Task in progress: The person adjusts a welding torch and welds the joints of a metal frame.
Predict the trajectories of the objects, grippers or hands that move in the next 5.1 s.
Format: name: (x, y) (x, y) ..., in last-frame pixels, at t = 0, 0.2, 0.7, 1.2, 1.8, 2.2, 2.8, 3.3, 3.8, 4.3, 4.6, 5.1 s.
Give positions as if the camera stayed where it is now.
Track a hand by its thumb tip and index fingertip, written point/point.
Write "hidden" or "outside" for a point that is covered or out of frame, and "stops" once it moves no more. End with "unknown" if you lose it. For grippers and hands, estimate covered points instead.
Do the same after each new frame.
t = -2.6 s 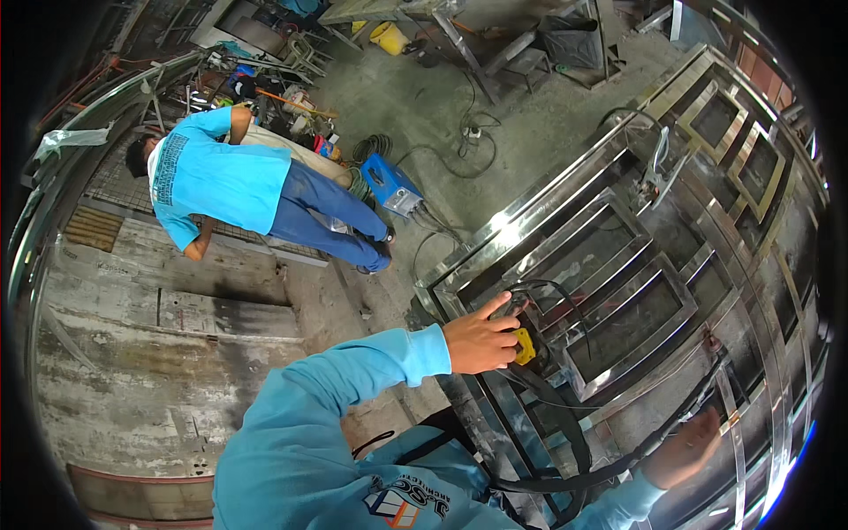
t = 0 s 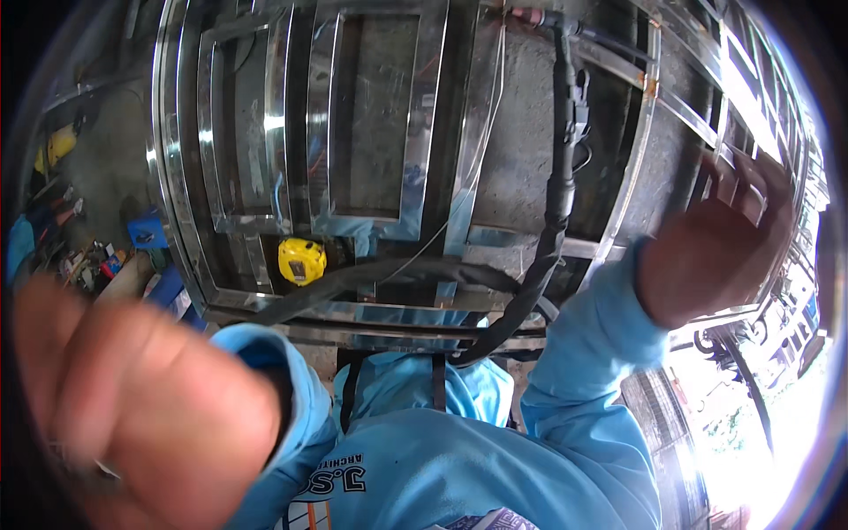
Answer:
black TIG welding torch: (564, 119) (564, 119) (718, 130) (582, 88) (576, 80) (574, 79) (568, 77) (645, 102) (591, 93) (530, 96) (528, 103) (563, 126)
thin metal filler rod: (476, 166) (476, 166) (500, 95) (505, 84) (510, 85) (510, 84) (500, 76) (522, 66) hidden hidden hidden hidden
right hand: (747, 179)/(757, 150) (584, 104)/(608, 82) (707, 152)/(741, 137) (591, 102)/(604, 84) (576, 104)/(607, 80) (569, 102)/(608, 79) (574, 99)/(596, 77) (626, 103)/(638, 83) (606, 122)/(626, 82) (502, 125)/(549, 58) (558, 122)/(551, 66) (614, 124)/(608, 81)

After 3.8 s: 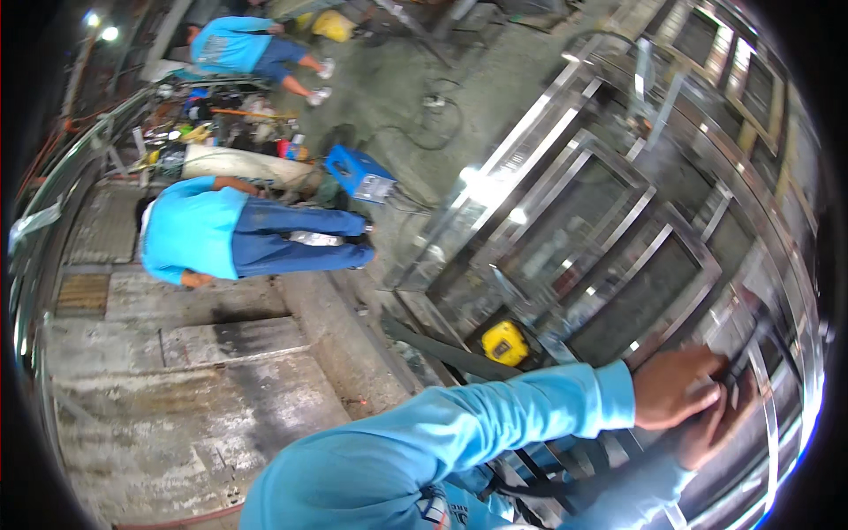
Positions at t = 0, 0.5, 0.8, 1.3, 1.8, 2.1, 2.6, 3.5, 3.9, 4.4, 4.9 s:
black TIG welding torch: (733, 371) (712, 360) (710, 364) (713, 385) (709, 370) (689, 354) (685, 350) (707, 352) (709, 357) (715, 358) (731, 363)
left hand: (713, 394)/(720, 363) (710, 341)/(716, 338) (705, 349)/(711, 346) (723, 361)/(720, 363) (715, 353)/(708, 358) (692, 317)/(708, 322) (693, 307)/(710, 312) (703, 345)/(706, 335) (706, 353)/(710, 339) (707, 363)/(716, 331) (691, 428)/(729, 363)
right hand: (726, 392)/(751, 371) (692, 366)/(730, 340) (715, 383)/(729, 347) (732, 396)/(745, 367) (714, 399)/(703, 410) (686, 393)/(682, 386) (674, 390)/(673, 384) (680, 377)/(726, 343) (681, 380)/(727, 345) (689, 377)/(735, 348) (707, 381)/(741, 367)

